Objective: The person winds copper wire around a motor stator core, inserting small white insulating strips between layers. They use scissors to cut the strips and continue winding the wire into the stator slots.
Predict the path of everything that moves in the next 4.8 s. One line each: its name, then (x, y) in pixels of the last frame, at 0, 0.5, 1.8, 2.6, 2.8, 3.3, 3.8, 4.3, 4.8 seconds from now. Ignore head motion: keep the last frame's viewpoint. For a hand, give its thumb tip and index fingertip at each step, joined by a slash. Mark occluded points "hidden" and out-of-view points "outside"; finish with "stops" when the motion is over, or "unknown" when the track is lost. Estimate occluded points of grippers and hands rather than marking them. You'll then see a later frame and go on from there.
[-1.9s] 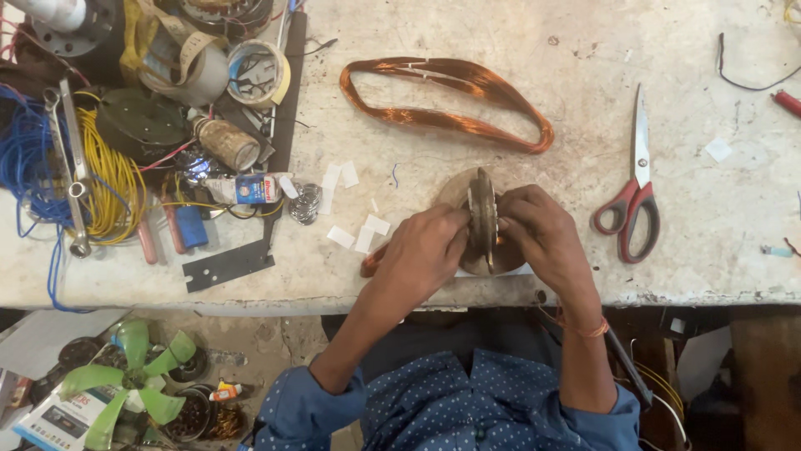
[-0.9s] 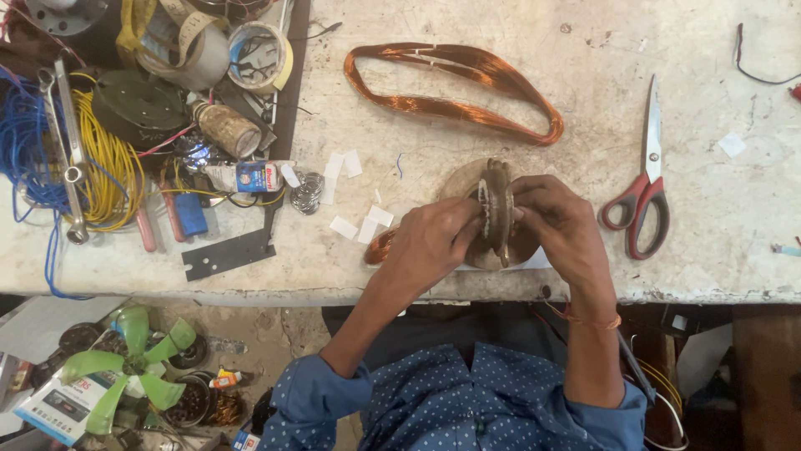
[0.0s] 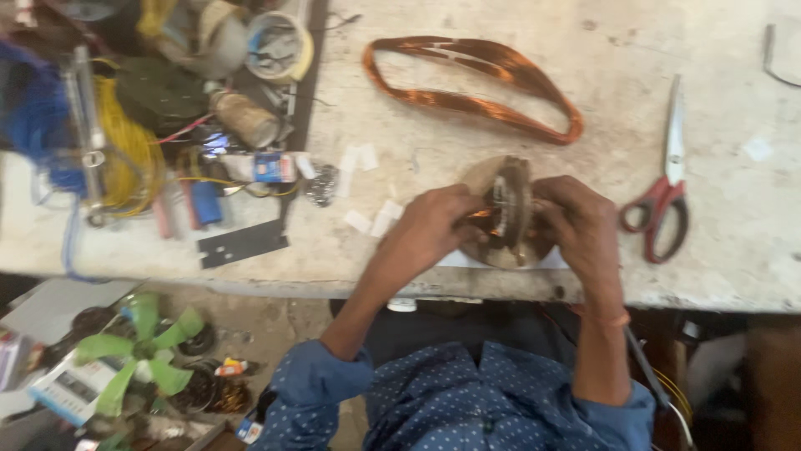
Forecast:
round metal motor stator: (512, 208) (515, 208) (534, 209) (523, 208) stops
small copper wire coil: (476, 218) (460, 215) (491, 229) (448, 227) (446, 228) (445, 228) (472, 234) (466, 240) (462, 243)
left hand: (484, 237)/(485, 210) (490, 176)/(494, 141) (509, 187)/(539, 148) (482, 194)/(503, 168) (476, 199)/(500, 165) (472, 196)/(483, 178) (500, 200)/(543, 161) (488, 200)/(548, 160) (492, 201)/(556, 154)
right hand: (538, 205)/(534, 193) (537, 201)/(533, 189) (560, 211)/(554, 195) (549, 210)/(544, 193) (546, 211)/(539, 193) (546, 208)/(540, 196) (541, 214)/(539, 199) (553, 206)/(549, 191) (550, 216)/(548, 200)

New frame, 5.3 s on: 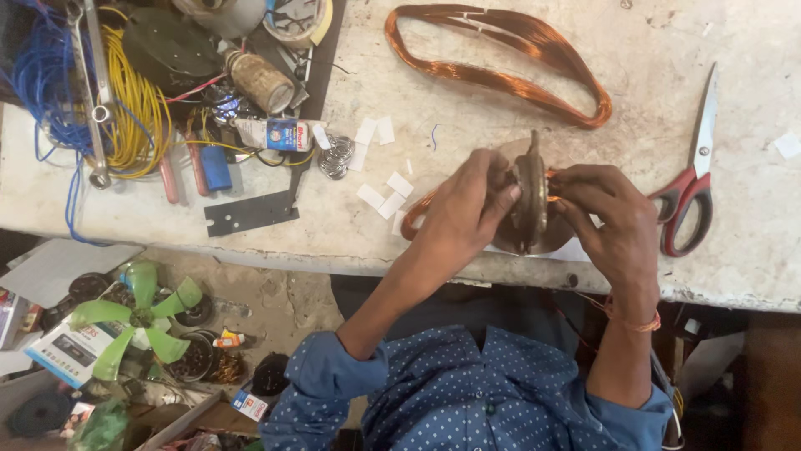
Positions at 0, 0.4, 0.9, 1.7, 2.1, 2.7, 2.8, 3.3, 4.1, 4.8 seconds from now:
round metal motor stator: (531, 194) (546, 193) (561, 182) (552, 193) (564, 192) stops
small copper wire coil: (425, 213) (450, 191) (453, 177) (462, 162) (464, 160) stops
left hand: (512, 189)/(503, 166) (526, 207)/(526, 201) (535, 191)/(534, 190) (525, 209)/(530, 198) (521, 204)/(533, 184) (523, 201)/(537, 180) (528, 204)/(536, 183) (523, 210)/(534, 184) (526, 205)/(530, 177) (528, 204)/(533, 182)
right hand: (556, 202)/(555, 187) (574, 211)/(564, 192) (586, 188)/(570, 169) (568, 201)/(559, 181) (571, 211)/(569, 182) (578, 210)/(574, 179) (576, 210)/(573, 174) (579, 215)/(574, 177) (577, 206)/(574, 175) (572, 212)/(574, 178)

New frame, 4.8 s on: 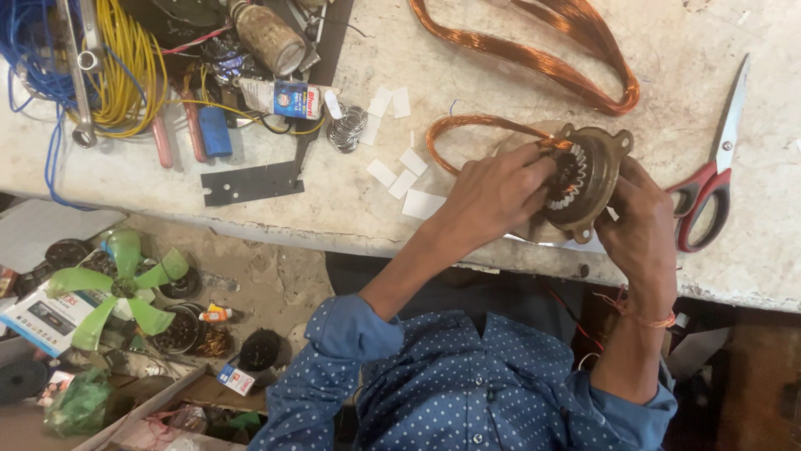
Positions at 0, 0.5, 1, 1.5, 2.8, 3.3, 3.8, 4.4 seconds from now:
small copper wire coil: (483, 140) (482, 140) (483, 140) (481, 142) (484, 145) (486, 144) (488, 156) (494, 152)
left hand: (541, 192)/(548, 168) (535, 195)/(547, 165) (530, 196)/(540, 174) (529, 190)/(544, 169) (539, 197)/(544, 182) (529, 197)/(542, 185) (521, 208)/(537, 192) (534, 204)/(544, 192)

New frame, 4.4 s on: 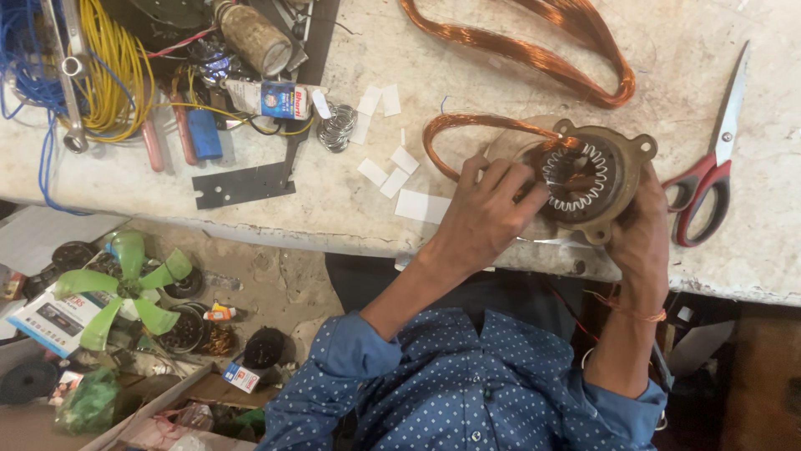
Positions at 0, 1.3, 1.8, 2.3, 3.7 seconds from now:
red-handled scissors: (718, 157) (718, 155) (701, 157) (699, 224) (434, 225)
small white insulating strip: (390, 100) hidden (385, 79) (394, 91) (397, 151)
blue and white glue tube: (273, 100) (273, 100) (294, 116) (305, 138) (305, 138)
left hand: (530, 200)/(539, 187) (361, 85)/(357, 86) (388, 89)/(375, 81) (399, 94)/(400, 73) (404, 147)/(398, 138)
right hand: (571, 201)/(588, 160) (672, 197)/(702, 185) (674, 198)/(722, 171) (643, 303)/(670, 207) (411, 286)/(431, 259)

